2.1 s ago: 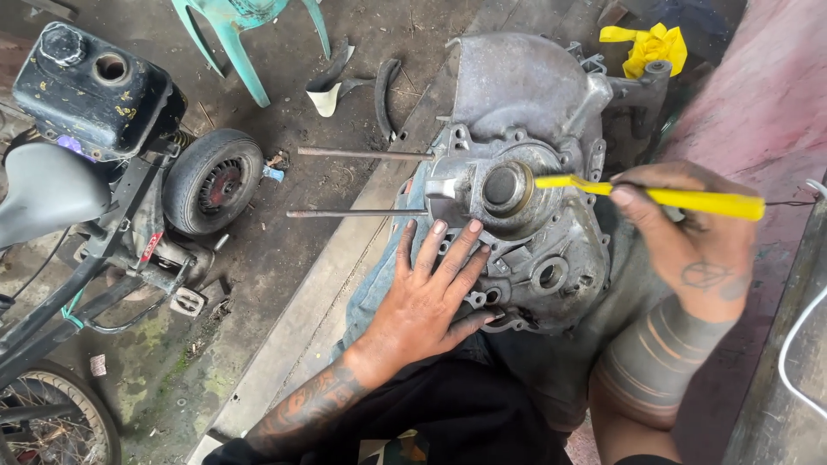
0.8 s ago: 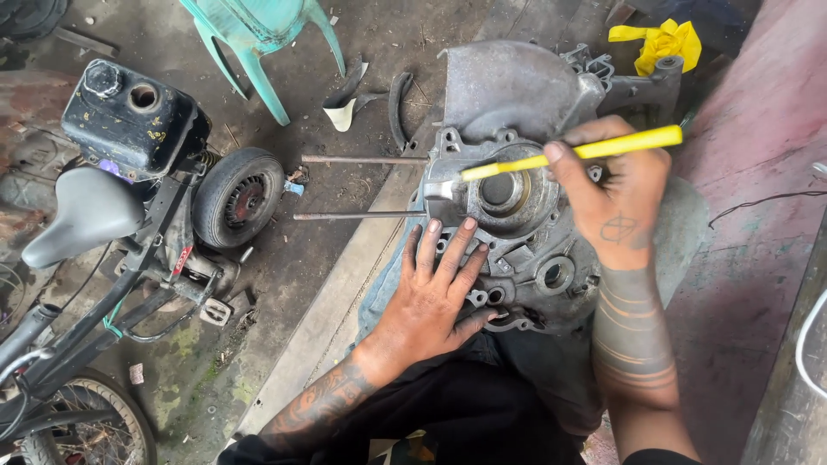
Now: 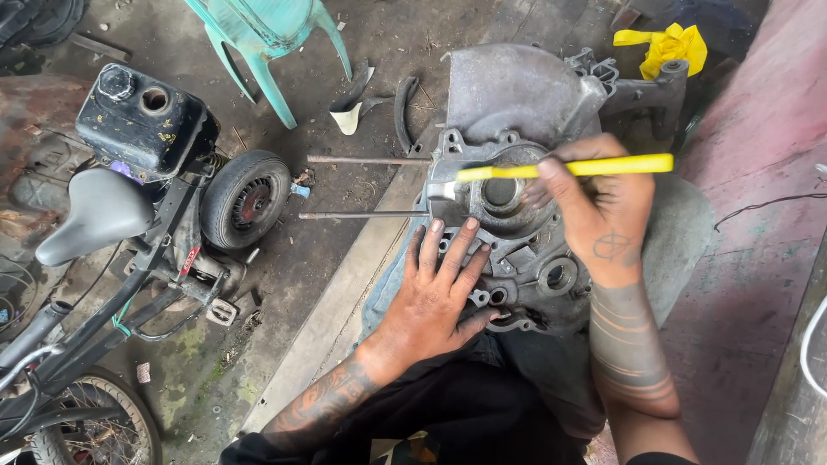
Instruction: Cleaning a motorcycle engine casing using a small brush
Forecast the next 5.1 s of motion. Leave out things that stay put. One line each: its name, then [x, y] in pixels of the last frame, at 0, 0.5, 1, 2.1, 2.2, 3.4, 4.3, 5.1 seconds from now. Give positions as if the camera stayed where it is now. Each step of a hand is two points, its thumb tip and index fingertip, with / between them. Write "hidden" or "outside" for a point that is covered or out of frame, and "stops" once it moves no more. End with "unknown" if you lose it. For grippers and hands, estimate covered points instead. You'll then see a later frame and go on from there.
yellow-handled small brush: [565, 168] [547, 216] [533, 249] [548, 249] [570, 256] [551, 246] [547, 232] [568, 219]
left hand: [498, 312]/[489, 245] [501, 313]/[492, 247] [501, 313]/[482, 263] [490, 312]/[448, 228] [490, 313]/[449, 225] [494, 314]/[459, 223] stops
right hand: [543, 167]/[548, 170] [515, 207]/[535, 199] [501, 238]/[523, 237] [534, 258]/[540, 248] [548, 264]/[555, 259] [529, 251]/[541, 252] [528, 239]/[540, 233] [538, 231]/[549, 227]

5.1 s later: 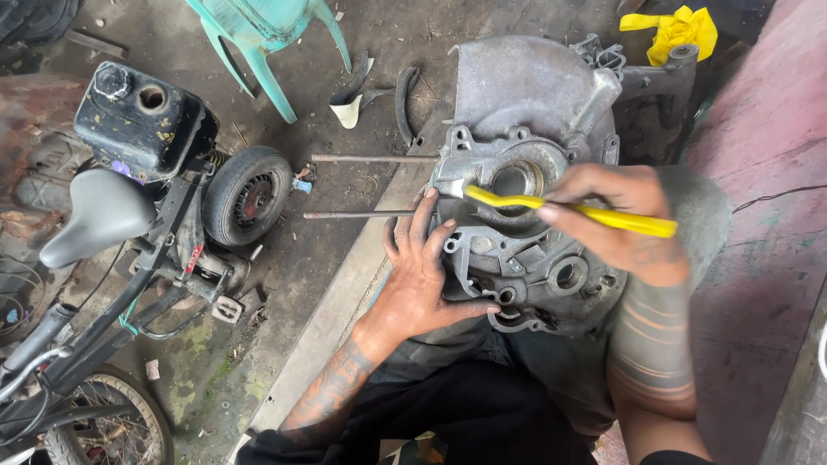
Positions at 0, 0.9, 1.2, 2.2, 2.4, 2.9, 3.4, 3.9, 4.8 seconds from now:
yellow-handled small brush: [570, 211] [597, 229] [583, 229] [565, 240] [536, 240] [557, 209] [520, 212] [550, 200] [516, 211]
right hand: [540, 224]/[551, 219] [557, 237]/[572, 230] [551, 243]/[563, 236] [532, 247]/[531, 226] [520, 248]/[516, 233] [536, 229]/[529, 212] [506, 227]/[500, 207] [529, 218]/[521, 196] [494, 215]/[496, 203]

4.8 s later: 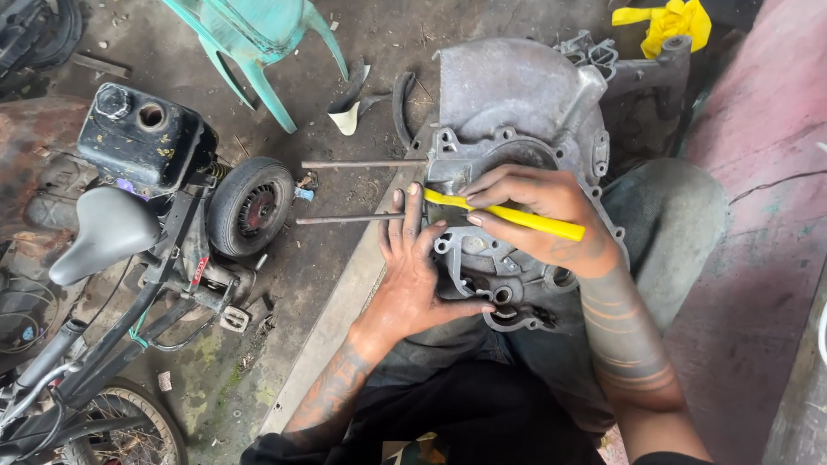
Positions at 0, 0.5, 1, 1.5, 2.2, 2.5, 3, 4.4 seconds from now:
yellow-handled small brush: [504, 213] [522, 207] [529, 207] [523, 209] [520, 217] [507, 223] [555, 206] [565, 205]
left hand: [490, 308]/[448, 222] [492, 310]/[447, 220] [490, 311]/[448, 220] [401, 267]/[356, 198] [373, 182]/[342, 140] [372, 183]/[345, 157] [368, 181]/[341, 143] [371, 183]/[344, 144]
right hand: [483, 218]/[483, 206] [509, 225]/[500, 208] [512, 215]/[509, 201] [506, 215]/[505, 207] [507, 218]/[504, 217] [497, 217]/[493, 219] [526, 213]/[523, 209] [534, 209]/[530, 203]

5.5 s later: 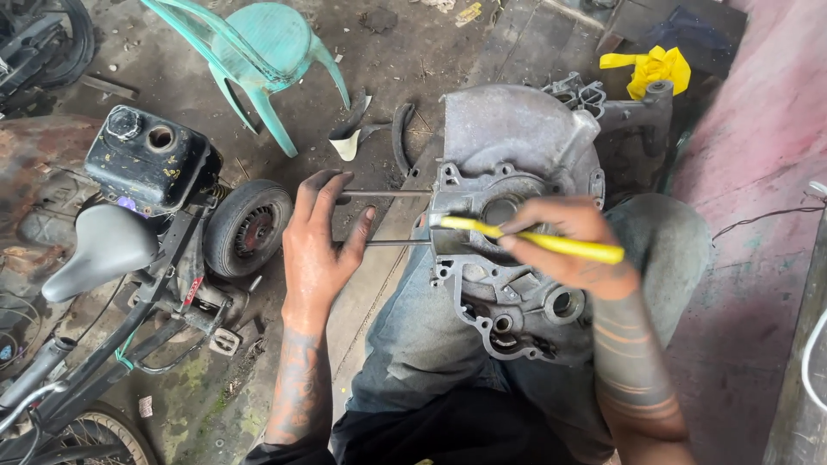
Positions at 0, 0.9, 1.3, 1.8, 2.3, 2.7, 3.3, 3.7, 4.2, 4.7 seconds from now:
yellow-handled small brush: [531, 239] [546, 217] [535, 217] [510, 231] [545, 213] [507, 231] [543, 211] [511, 232] [546, 210] [506, 225]
right hand: [509, 239]/[507, 236] [516, 226]/[515, 218] [507, 224]/[505, 217] [493, 231]/[490, 227] [517, 218]/[513, 211] [496, 229]/[494, 225] [514, 214]/[514, 211] [492, 226]/[494, 225] [511, 214]/[510, 212] [489, 221]/[487, 218]

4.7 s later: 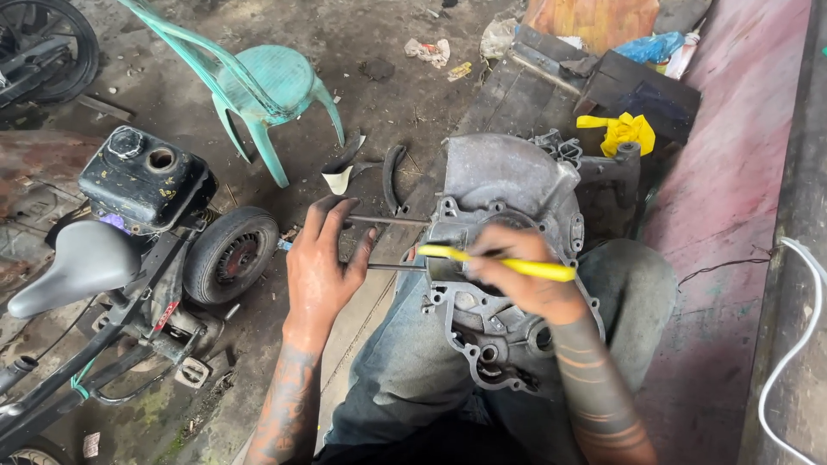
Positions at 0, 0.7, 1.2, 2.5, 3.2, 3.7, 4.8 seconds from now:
yellow-handled small brush: [496, 262] [485, 263] [514, 250] [515, 257] [534, 262] [527, 264] [524, 257]
right hand: [481, 257]/[478, 254] [473, 261]/[471, 260] [489, 255]/[486, 253] [490, 254]/[494, 249] [503, 264]/[506, 260] [501, 270]/[503, 267] [513, 263]/[513, 249]

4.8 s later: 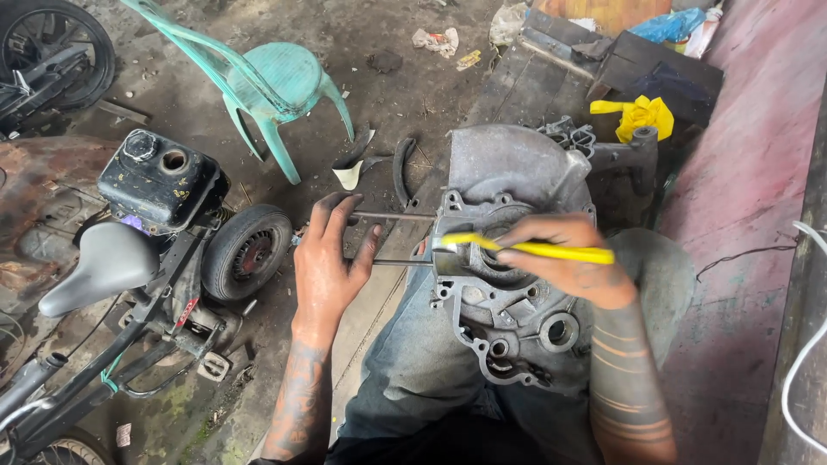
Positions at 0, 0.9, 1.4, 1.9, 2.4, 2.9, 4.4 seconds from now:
yellow-handled small brush: [527, 248] [579, 231] [571, 250] [584, 253] [593, 261] [545, 284] [529, 258]
right hand: [517, 255]/[516, 240] [556, 235]/[561, 226] [543, 245]/[535, 243] [553, 244]/[554, 243] [557, 238]/[565, 254] [508, 275]/[515, 287] [488, 264]/[489, 257]

